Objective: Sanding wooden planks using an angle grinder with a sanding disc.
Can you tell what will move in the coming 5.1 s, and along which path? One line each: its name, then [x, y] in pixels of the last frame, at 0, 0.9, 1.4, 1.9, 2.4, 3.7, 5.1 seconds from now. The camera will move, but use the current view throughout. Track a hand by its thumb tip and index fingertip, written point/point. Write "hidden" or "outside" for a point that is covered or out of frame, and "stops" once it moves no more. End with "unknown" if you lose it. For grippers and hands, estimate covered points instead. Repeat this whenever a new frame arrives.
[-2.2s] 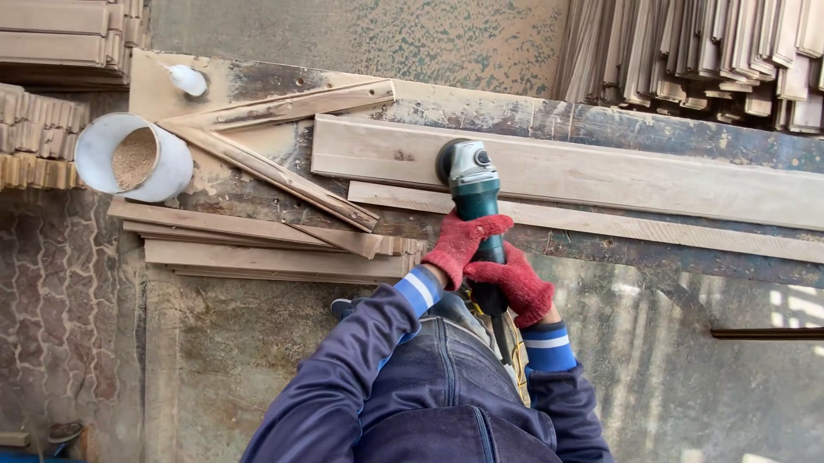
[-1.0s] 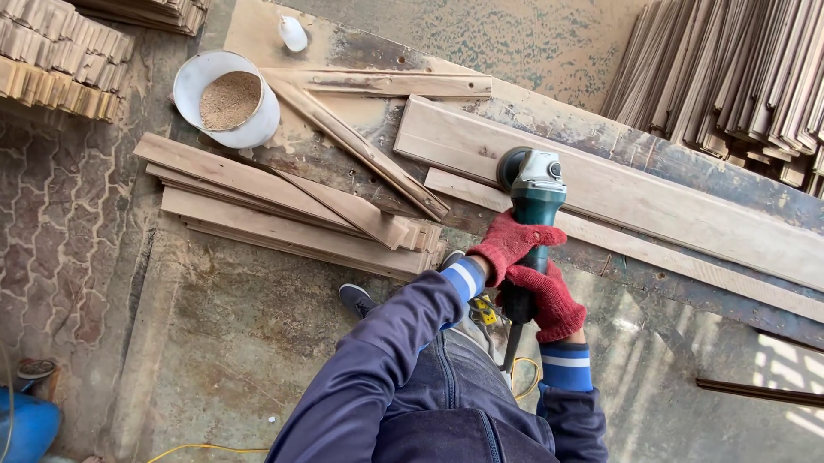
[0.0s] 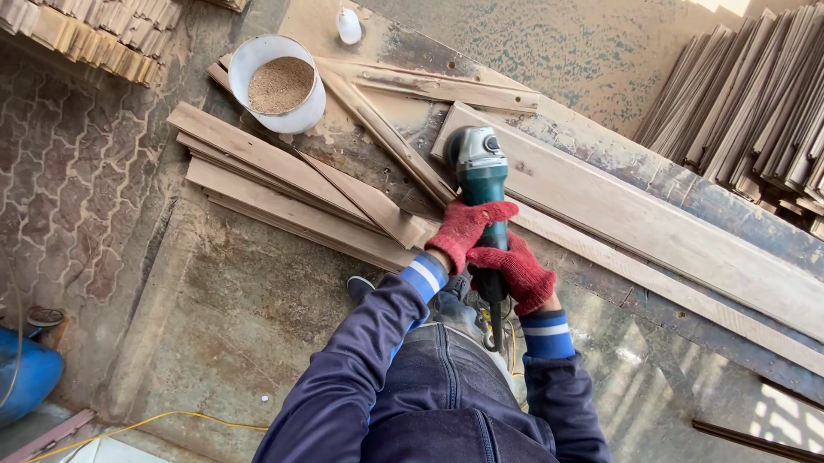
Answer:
teal angle grinder: [483, 193] [483, 193] [519, 208] [474, 189] [528, 218] [517, 215] [484, 191]
left hand: [519, 208]/[499, 201] [521, 208]/[500, 200] [556, 229]/[535, 219] [506, 201]/[489, 194] [563, 242]/[543, 229] [551, 235]/[532, 223] [519, 209]/[500, 200]
right hand: [465, 259]/[476, 248] [465, 259]/[477, 247] [499, 274]/[510, 264] [462, 255]/[472, 244] [501, 283]/[512, 273] [489, 281]/[503, 269] [470, 258]/[482, 245]

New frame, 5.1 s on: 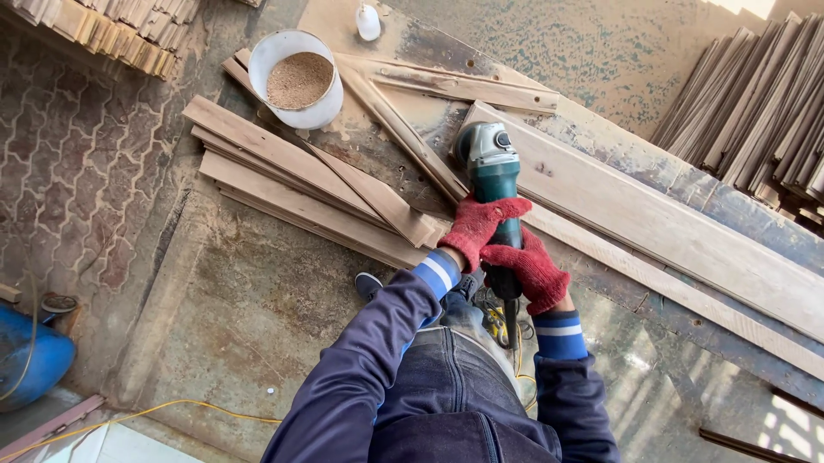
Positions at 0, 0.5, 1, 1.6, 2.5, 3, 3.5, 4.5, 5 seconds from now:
teal angle grinder: [494, 189] [491, 185] [486, 185] [585, 242] [482, 192] [476, 194] [482, 190] stops
left hand: [530, 208]/[510, 199] [535, 200]/[508, 193] [522, 199]/[501, 193] [617, 275]/[591, 255] [520, 207]/[500, 199] [513, 214]/[490, 205] [520, 207]/[499, 197] [522, 205]/[501, 199] [513, 209]/[502, 197]
right hand: [479, 257]/[491, 243] [476, 255]/[488, 241] [474, 255]/[485, 242] [547, 306]/[558, 296] [467, 260]/[480, 247] [461, 264]/[473, 250] [466, 261]/[478, 246] stops

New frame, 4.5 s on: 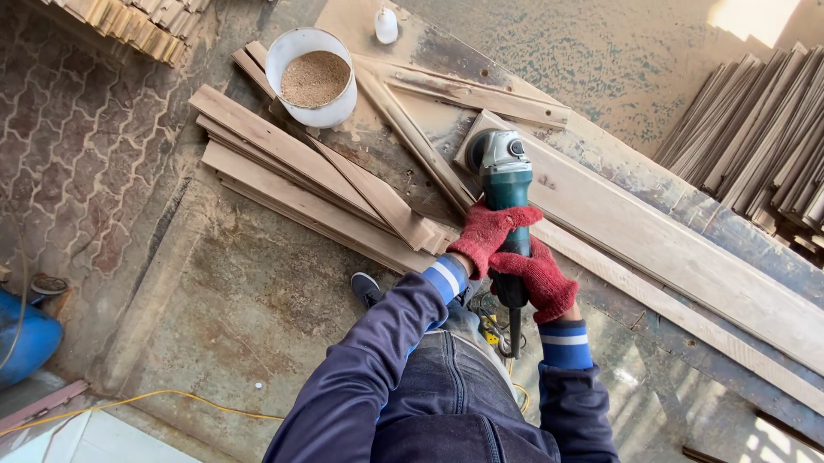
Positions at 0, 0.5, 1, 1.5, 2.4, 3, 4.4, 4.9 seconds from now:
teal angle grinder: [507, 195] [510, 193] [538, 212] [526, 186] [511, 173] [501, 176] [482, 172] [481, 161]
left hand: [543, 214]/[520, 206] [535, 217]/[523, 204] [568, 228]/[547, 217] [559, 203]/[538, 193] [549, 176]/[527, 176] [539, 179]/[517, 178] [518, 175]/[504, 173] [510, 174]/[500, 161]
right hand: [484, 265]/[496, 252] [488, 261]/[497, 246] [514, 282]/[522, 267] [512, 257]/[519, 245] [520, 244]/[521, 226] [511, 248]/[511, 229] [508, 244]/[503, 223] [494, 236]/[495, 217]

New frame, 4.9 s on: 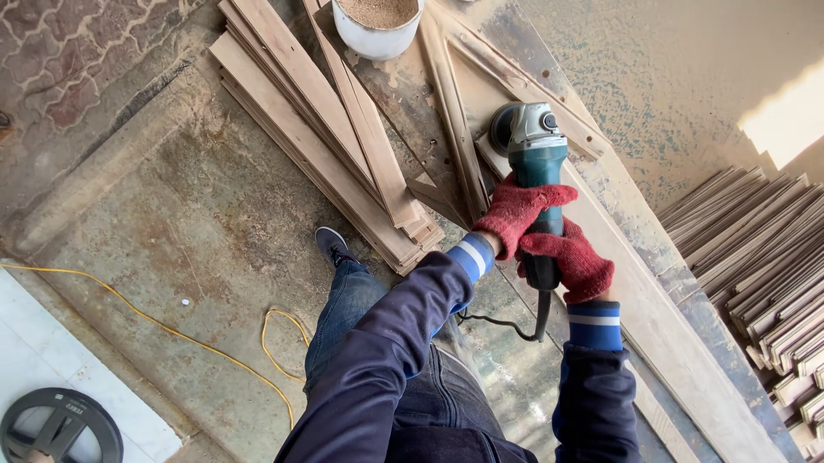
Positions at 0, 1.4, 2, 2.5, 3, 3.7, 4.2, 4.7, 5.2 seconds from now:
teal angle grinder: [537, 174] [558, 257] [619, 340] [657, 430] outside [632, 399] [626, 390] [626, 380] [622, 375]
wide wooden plank with a knot: [637, 304] [637, 304] [637, 304] [618, 300] [612, 309] [620, 329] stops
left hand: [567, 196]/[551, 180] [565, 284]/[547, 260] [621, 372]/[612, 342] [640, 284]/[640, 267] [650, 312]/[647, 298] [613, 399]/[595, 369] [624, 420]/[609, 387] [625, 410]/[615, 383] [621, 408]/[608, 378]
right hand: [524, 248]/[526, 231] [519, 302]/[528, 294] [572, 374]/[582, 363] [613, 458]/[623, 433] outside [597, 429]/[601, 417] [590, 423]/[597, 412] [591, 416]/[598, 405] [586, 414]/[591, 399]

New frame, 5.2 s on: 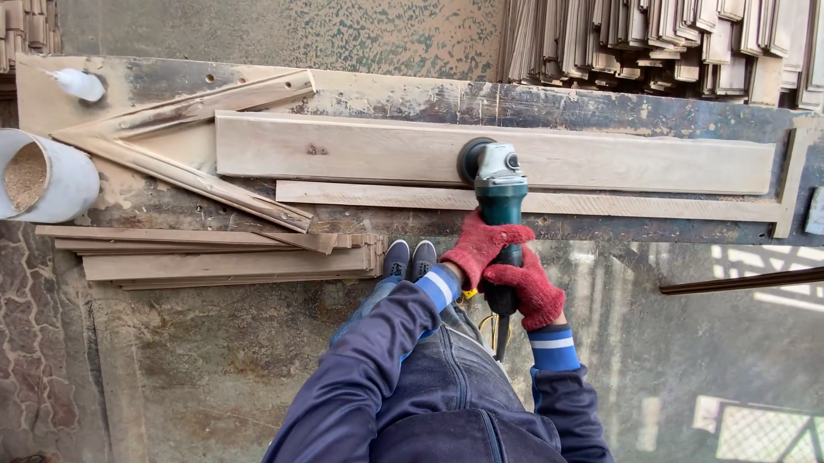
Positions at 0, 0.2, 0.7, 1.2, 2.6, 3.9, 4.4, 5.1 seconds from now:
teal angle grinder: [500, 207] [518, 210] [512, 207] [514, 207] [403, 197] [368, 199] [385, 199] [544, 210]
left hand: [528, 234]/[509, 213] [555, 240]/[529, 215] [545, 237]/[522, 216] [547, 235]/[524, 215] [446, 211]/[426, 198] [398, 211]/[386, 199] [419, 208]/[406, 202] [573, 237]/[550, 214]
right hand: [479, 280]/[490, 255] [494, 279]/[504, 255] [489, 278]/[500, 253] [496, 276]/[507, 253] [406, 271]/[416, 239] [372, 278]/[382, 250] [393, 279]/[400, 250] [524, 283]/[531, 259]

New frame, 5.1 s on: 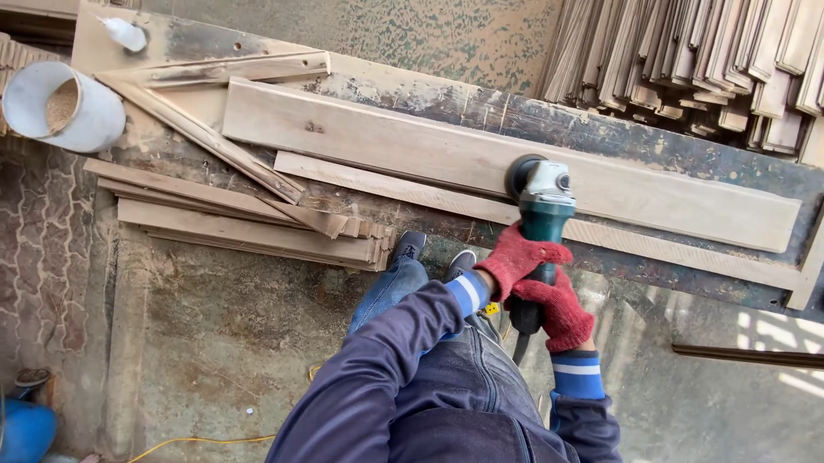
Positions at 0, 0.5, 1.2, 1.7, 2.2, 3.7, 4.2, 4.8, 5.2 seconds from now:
teal angle grinder: [542, 224] [545, 223] [517, 219] [367, 193] [463, 212] [394, 193] [463, 213] [580, 246] [558, 242]
left hand: [569, 256]/[552, 231] [571, 249]/[554, 229] [549, 249]/[528, 228] [403, 199]/[394, 196] [493, 229]/[476, 217] [435, 207]/[418, 198] [504, 234]/[484, 223] [600, 279]/[585, 256] [584, 276]/[562, 252]
right hand: [506, 291]/[520, 270] [518, 288]/[530, 269] [487, 288]/[501, 268] [357, 262]/[369, 230] [453, 282]/[463, 260] [378, 260]/[393, 233] [447, 282]/[460, 257] [553, 305]/[564, 284] [534, 307]/[542, 288]

